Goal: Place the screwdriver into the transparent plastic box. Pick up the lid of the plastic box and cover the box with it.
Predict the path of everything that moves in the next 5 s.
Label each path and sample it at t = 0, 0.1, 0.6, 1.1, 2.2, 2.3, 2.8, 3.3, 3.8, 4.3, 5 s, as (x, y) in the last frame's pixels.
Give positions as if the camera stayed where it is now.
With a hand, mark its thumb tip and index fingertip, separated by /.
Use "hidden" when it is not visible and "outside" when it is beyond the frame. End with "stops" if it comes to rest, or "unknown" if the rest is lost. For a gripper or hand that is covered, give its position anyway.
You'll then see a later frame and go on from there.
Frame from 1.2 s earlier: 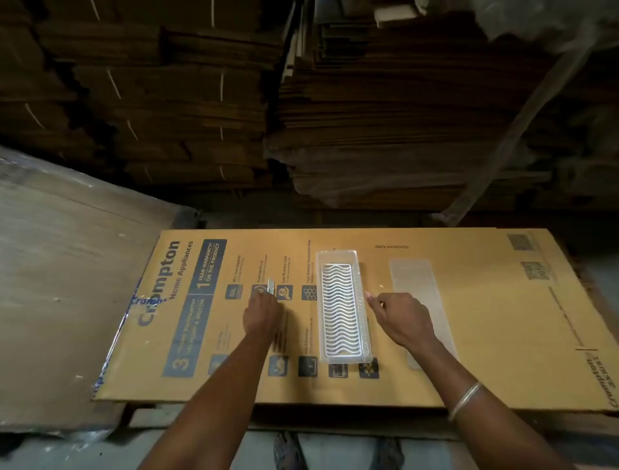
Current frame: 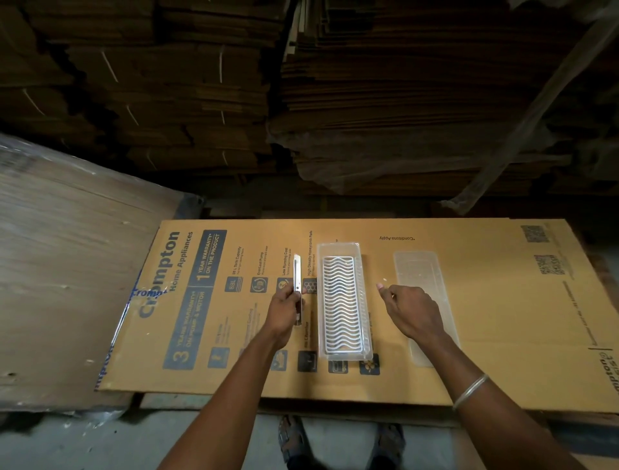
slim silver and black tool (screwdriver): (297, 289) (301, 290) (315, 280) (336, 288) (341, 289) (341, 290) (342, 301) stops
translucent rectangular plastic lid: (426, 306) (426, 306) (426, 306) (426, 306) (426, 306) (426, 306) (425, 304) (414, 295) (344, 294) (341, 298) (343, 300)
left hand: (295, 295)/(306, 293) (296, 298)/(305, 288) (311, 279)/(324, 277) (333, 285)/(333, 285) (333, 294)/(338, 295) (332, 292)/(338, 293) (339, 290)/(337, 283) (322, 309)/(318, 307) (314, 339)/(317, 337) (326, 355)/(317, 340) (321, 294)/(313, 260)
right hand: (381, 284)/(390, 307) (382, 283)/(391, 307) (394, 278)/(403, 303) (406, 280)/(411, 304) (413, 290)/(419, 313) (412, 292)/(417, 315) (402, 330)/(437, 307) (388, 317)/(431, 287) (320, 322)/(356, 280) (316, 323)/(350, 285) (361, 306)/(357, 266)

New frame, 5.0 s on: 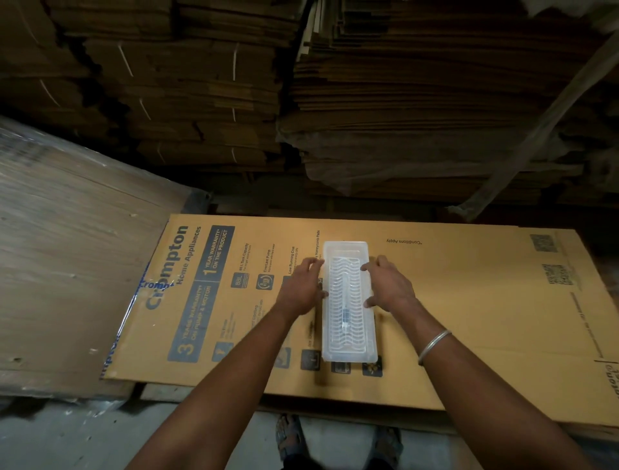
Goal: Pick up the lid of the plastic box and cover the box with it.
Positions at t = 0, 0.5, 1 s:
left hand: (327, 294)/(320, 260) (326, 296)/(332, 250) (331, 286)/(329, 245)
right hand: (367, 308)/(364, 267) (370, 304)/(356, 252) (358, 298)/(356, 249)

